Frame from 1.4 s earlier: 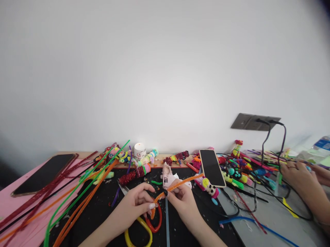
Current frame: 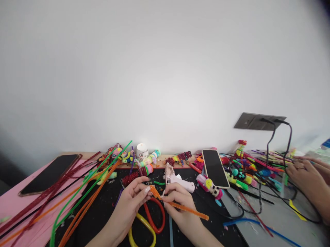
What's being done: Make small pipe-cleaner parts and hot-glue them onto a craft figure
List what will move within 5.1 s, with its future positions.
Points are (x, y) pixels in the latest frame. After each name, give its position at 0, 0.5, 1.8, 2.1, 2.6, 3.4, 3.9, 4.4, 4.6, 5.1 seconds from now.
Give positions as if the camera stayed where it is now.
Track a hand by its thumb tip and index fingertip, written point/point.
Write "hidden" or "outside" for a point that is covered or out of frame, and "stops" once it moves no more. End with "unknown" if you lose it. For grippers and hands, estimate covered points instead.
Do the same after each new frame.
orange pipe cleaner: (174, 204) (176, 212) (177, 212) (176, 211) (179, 201) (180, 199) (181, 199) (180, 198) (180, 197) (179, 194)
left hand: (151, 187)/(149, 179) (153, 189)/(150, 183) (155, 191)/(152, 185) (155, 191)/(152, 185) (155, 196)/(156, 190) (155, 198)/(157, 203) stops
right hand: (165, 201)/(162, 207) (164, 205)/(165, 210) (165, 201)/(158, 196) (163, 203)/(157, 195) (164, 197)/(162, 195) (164, 200)/(165, 196) (164, 200)/(165, 196) (163, 197)/(166, 196) (163, 197)/(165, 197) (163, 198)/(167, 194)

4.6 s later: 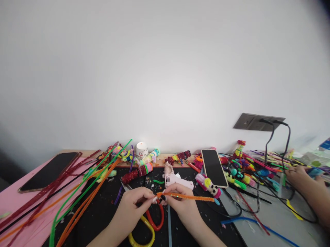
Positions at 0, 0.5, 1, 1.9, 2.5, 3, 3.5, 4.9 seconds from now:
orange pipe cleaner: (179, 196) (178, 192) (178, 194) (181, 200) (180, 199) (180, 198) (179, 198) (161, 204)
left hand: (154, 198)/(156, 203) (154, 198)/(155, 203) (154, 196)/(155, 205) (156, 197)/(156, 203) (154, 198)/(154, 205) (155, 197)/(155, 205) (155, 198)/(155, 206) (155, 192)/(150, 196)
right hand: (162, 195)/(165, 195) (163, 196)/(166, 192) (162, 194)/(167, 193) (165, 195)/(169, 197) (164, 195)/(169, 196) (164, 195)/(169, 196) (163, 195)/(168, 196) (163, 201)/(158, 197)

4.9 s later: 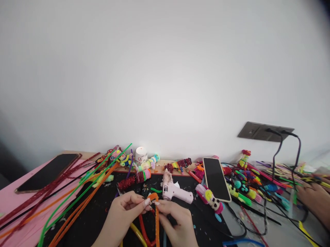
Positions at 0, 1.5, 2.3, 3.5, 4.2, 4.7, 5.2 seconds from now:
orange pipe cleaner: (157, 216) (136, 221) (138, 225) (152, 213) (154, 214) (155, 214) (156, 212)
left hand: (151, 202)/(145, 206) (154, 204)/(144, 210) (155, 207)/(149, 212) (158, 213)/(149, 215) (158, 213)/(149, 215) (158, 216)/(149, 214) (156, 214)/(149, 213)
right hand: (159, 214)/(153, 208) (158, 215)/(155, 215) (159, 208)/(158, 212) (155, 212)/(159, 210) (155, 212)/(159, 211) (156, 211)/(160, 214) (155, 214)/(158, 211)

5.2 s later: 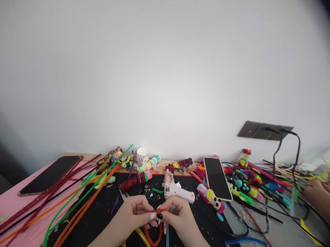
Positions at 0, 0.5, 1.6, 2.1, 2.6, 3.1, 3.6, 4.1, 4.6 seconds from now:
orange pipe cleaner: (158, 213) (156, 216) (156, 211) (156, 212) (156, 210) (143, 219) (154, 222) (155, 219) (157, 217)
left hand: (159, 214)/(151, 213) (157, 217)/(151, 218) (157, 214)/(154, 212) (157, 215)/(153, 219) (157, 213)/(152, 213) (157, 205)/(154, 207) (158, 214)/(153, 212) (158, 210)/(151, 206) (159, 208)/(152, 204)
right hand: (157, 215)/(160, 212) (156, 216)/(160, 215) (157, 213)/(160, 210) (157, 213)/(160, 214) (158, 209)/(161, 209) (159, 209)/(160, 206) (158, 213)/(155, 201) (165, 214)/(156, 201) (160, 226)/(154, 198)

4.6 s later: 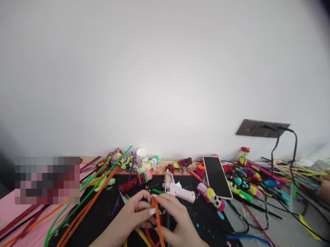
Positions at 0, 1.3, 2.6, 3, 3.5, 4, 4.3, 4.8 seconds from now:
orange pipe cleaner: (157, 217) (167, 206) (149, 186) (146, 184) (147, 188) (147, 187) (145, 184) (146, 183)
left hand: (159, 207)/(152, 204) (160, 219)/(154, 212) (150, 196)/(144, 197) (146, 194)/(141, 195) (147, 194)/(139, 192) (146, 195)/(139, 192) (145, 192)/(137, 190) (143, 191)/(136, 189)
right hand: (161, 225)/(154, 198) (164, 205)/(164, 211) (180, 197)/(176, 181) (175, 194)/(173, 191) (169, 203)/(170, 200) (170, 204)/(168, 195) (171, 202)/(169, 198) (171, 201)/(168, 194)

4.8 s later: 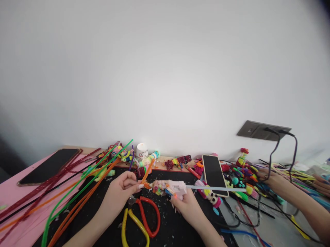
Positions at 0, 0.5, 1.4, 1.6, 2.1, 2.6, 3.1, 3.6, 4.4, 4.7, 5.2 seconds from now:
orange pipe cleaner: (145, 176) (148, 183) (145, 176) (141, 173) (157, 190) (168, 197) (165, 199) (163, 200) (163, 207) (166, 209) (166, 206)
left hand: (143, 184)/(136, 182) (145, 187)/(138, 185) (142, 182)/(135, 180) (141, 180)/(133, 178) (150, 196)/(144, 192) (152, 200)/(146, 194) (149, 191)/(142, 186) (149, 189)/(142, 185) (150, 190)/(143, 185) stops
right hand: (169, 196)/(167, 188) (168, 198)/(166, 191) (170, 195)/(165, 186) (172, 193)/(167, 187) (175, 197)/(176, 173) (171, 196)/(169, 198) (167, 199)/(166, 205) (167, 201)/(166, 209) (166, 209)/(163, 215) (167, 210)/(159, 199) (166, 206)/(156, 198)

